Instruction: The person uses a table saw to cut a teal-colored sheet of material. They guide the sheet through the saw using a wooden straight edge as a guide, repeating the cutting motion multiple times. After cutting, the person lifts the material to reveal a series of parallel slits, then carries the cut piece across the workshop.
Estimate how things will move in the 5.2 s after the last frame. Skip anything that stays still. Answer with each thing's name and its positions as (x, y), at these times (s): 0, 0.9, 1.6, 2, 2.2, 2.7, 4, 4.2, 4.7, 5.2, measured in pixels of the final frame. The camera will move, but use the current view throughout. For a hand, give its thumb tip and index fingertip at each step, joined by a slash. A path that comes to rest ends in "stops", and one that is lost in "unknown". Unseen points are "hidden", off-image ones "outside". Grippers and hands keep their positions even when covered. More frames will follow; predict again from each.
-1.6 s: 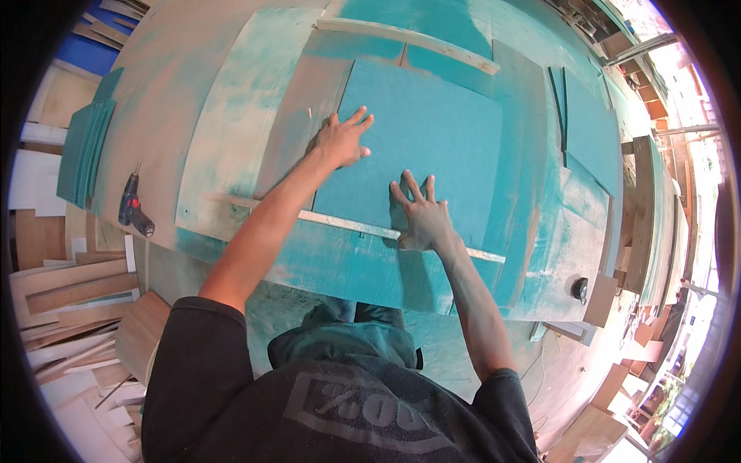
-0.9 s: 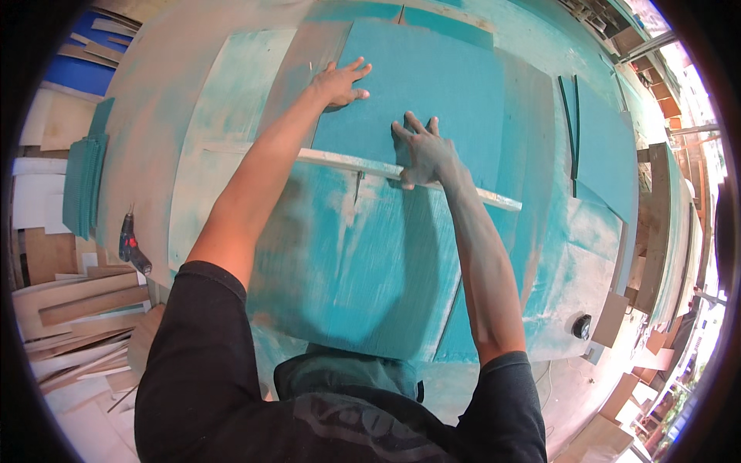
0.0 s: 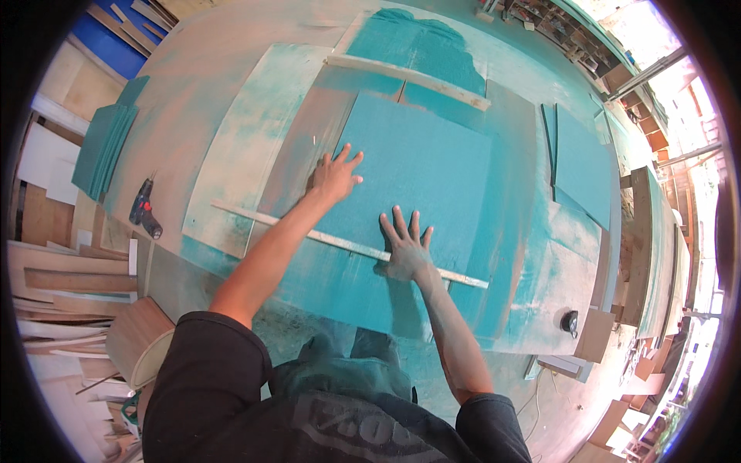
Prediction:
teal square sheet: (411, 177) (384, 261) (384, 264) (385, 265) (386, 265) (386, 266) (393, 244) (398, 227) (407, 189) (419, 145)
wooden saw sled with straight-edge fence: (350, 245) (323, 331) (324, 335) (324, 335) (324, 335) (324, 335) (325, 317) (328, 303) (342, 260) (361, 210)
left hand: (358, 180)/(361, 153) (321, 275)/(303, 248) (312, 290)/(297, 265) (311, 290)/(297, 266) (312, 289)/(297, 265) (311, 291)/(297, 270) (345, 249)/(355, 217) (349, 235)/(356, 201) (361, 190)/(366, 157) (372, 146)/(379, 118)
right hand: (385, 270)/(385, 216) (392, 324)/(417, 300) (434, 324)/(456, 319) (435, 326)/(459, 321) (435, 326)/(459, 321) (439, 329)/(460, 325) (383, 335)/(373, 286) (389, 319)/(378, 270) (399, 279)/(388, 224) (416, 230)/(404, 179)

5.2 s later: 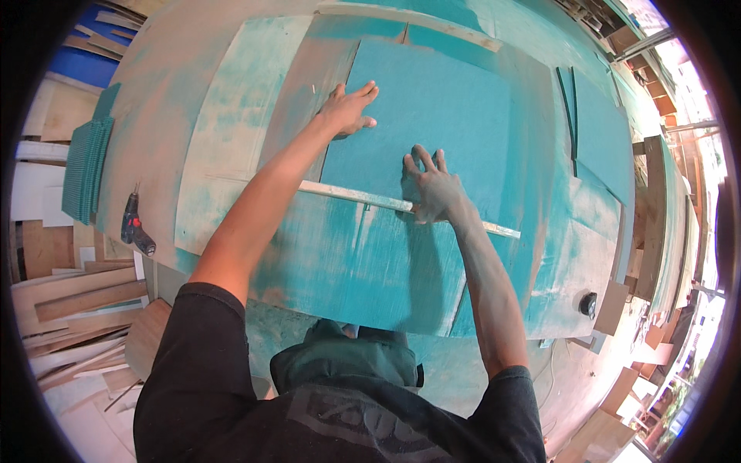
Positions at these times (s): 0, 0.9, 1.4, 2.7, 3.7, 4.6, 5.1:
teal square sheet: (425, 118) (434, 58) (427, 100) (394, 258) (399, 260) stops
wooden saw sled with straight-edge fence: (364, 198) (386, 106) (368, 171) (333, 337) stops
left hand: (371, 122)/(376, 90) (378, 60)/(374, 42) (360, 119)/(355, 95) (316, 292)/(296, 277) (315, 297)/(303, 282) (313, 294)/(302, 290) (317, 294)/(304, 291)
right hand: (428, 217)/(410, 159) (434, 130)/(419, 85) (418, 185)/(402, 156) (452, 317)/(474, 309) (460, 316)/(480, 309) (458, 317)/(474, 314) (458, 317)/(475, 313)

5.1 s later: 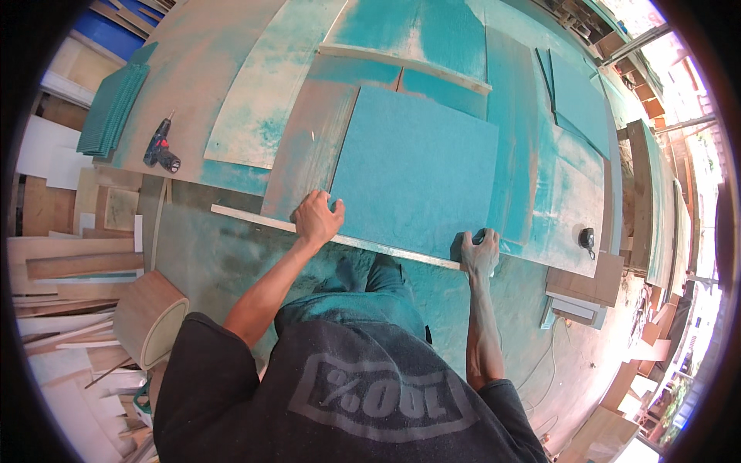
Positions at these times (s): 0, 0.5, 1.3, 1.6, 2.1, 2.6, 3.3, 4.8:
teal square sheet: (417, 171) (418, 169) (430, 112) (433, 91) (438, 57) (441, 31) (433, 99) (415, 169)
wooden saw sled with straight-edge fence: (357, 243) (352, 245) (370, 173) (382, 141) (396, 97) (403, 60) (380, 154) (355, 244)
left hand: (339, 202)/(326, 202) (367, 165)/(370, 137) (379, 108)/(384, 86) (386, 82)/(390, 63) (394, 50)/(394, 36) (399, 24)/(394, 13) (380, 92)/(377, 75) (347, 196)/(332, 182)
right hand: (469, 234)/(484, 234) (405, 261)/(398, 210) (422, 192)/(409, 144) (431, 159)/(415, 117) (436, 114)/(421, 78) (430, 80)/(425, 54) (424, 183)/(409, 149) (469, 238)/(486, 235)

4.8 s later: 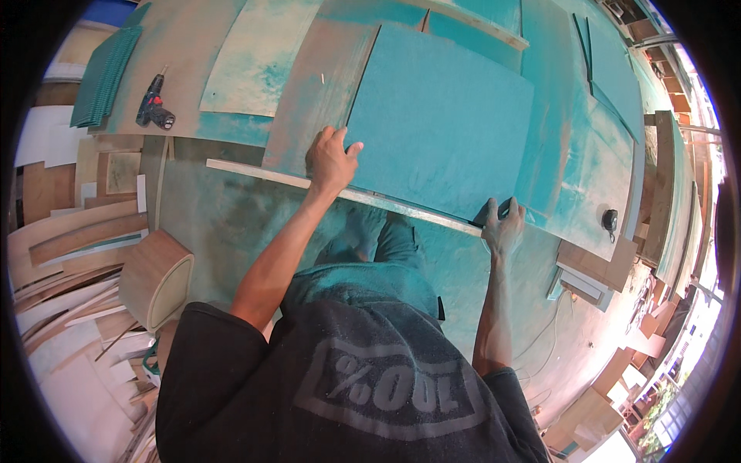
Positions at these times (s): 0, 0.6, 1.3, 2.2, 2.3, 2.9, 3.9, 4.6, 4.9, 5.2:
teal square sheet: (440, 119) (442, 123) (442, 123) (448, 118) (448, 116) (457, 80) (468, 4) (474, 0) (462, 45) (450, 98)
wooden saw sled with straight-edge fence: (368, 198) (368, 198) (368, 198) (365, 199) (365, 197) (380, 145) (414, 38) (421, 36) (395, 103) (372, 174)
left hand: (360, 144)/(344, 129) (359, 147)/(344, 137) (354, 147)/(342, 140) (385, 105)/(381, 81) (385, 103)/(381, 79) (397, 63)/(395, 43) outside outside (406, 33)/(400, 17) (391, 88)/(385, 66)
right hand: (493, 201)/(511, 199) (497, 206)/(513, 205) (491, 206)/(510, 207) (420, 219)/(409, 165) (421, 217)/(410, 162) (431, 166)/(423, 113) (464, 54)/(448, 20) (453, 58)/(446, 21) (438, 128)/(432, 79) (423, 200)/(414, 145)

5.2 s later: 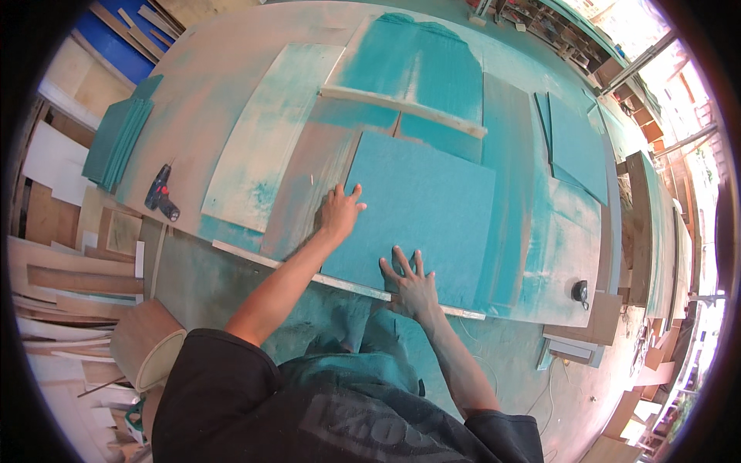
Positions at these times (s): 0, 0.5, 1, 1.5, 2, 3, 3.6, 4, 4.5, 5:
teal square sheet: (415, 213) (405, 242) (408, 240) (411, 241) (410, 243) (416, 240) (420, 202) (427, 165) (436, 124) (445, 86)
wooden saw sled with straight-edge fence: (347, 286) (341, 308) (343, 312) (343, 312) (343, 312) (341, 312) (351, 272) (366, 225) (381, 175) (397, 120)
left hand: (364, 206)/(359, 185) (354, 232)/(346, 210) (343, 258)/(326, 240) (345, 258)/(330, 238) (341, 261)/(327, 243) (353, 250)/(358, 219) (363, 210)/(368, 182) (374, 168)/(378, 142) (386, 126)/(387, 107) (398, 83)/(393, 70)
right hand: (392, 306)/(383, 259) (382, 329)/(383, 284) (457, 299)/(474, 302) (462, 297)/(484, 297) (461, 300)/(480, 302) (391, 327)/(387, 280) (404, 289)/(395, 238) (419, 242)/(407, 194) (431, 193)/(417, 151) (436, 140)/(425, 107)

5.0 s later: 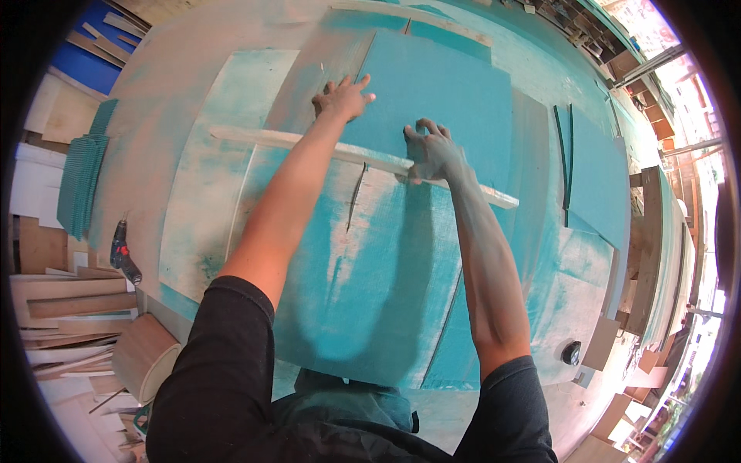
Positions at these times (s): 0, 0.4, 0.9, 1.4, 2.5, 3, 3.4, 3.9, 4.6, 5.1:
teal square sheet: (433, 98) (427, 115) (396, 254) (378, 319) (383, 316) (384, 317) (384, 315) (381, 322) stops
wooden saw sled with straight-edge fence: (365, 156) (354, 179) (318, 336) (305, 384) (309, 389) stops
left hand: (368, 95)/(363, 76) (361, 115)/(356, 93) (325, 257)/(322, 226) (314, 319)/(307, 291) (306, 333)/(291, 315) (305, 335)/(292, 319) (301, 333)/(293, 319) (295, 330)/(290, 317) stops
right hand: (417, 181)/(405, 131) (410, 200)/(397, 158) (379, 342)/(361, 308) (358, 390)/(348, 363) (441, 374)/(461, 369) (442, 378)/(459, 375) stops

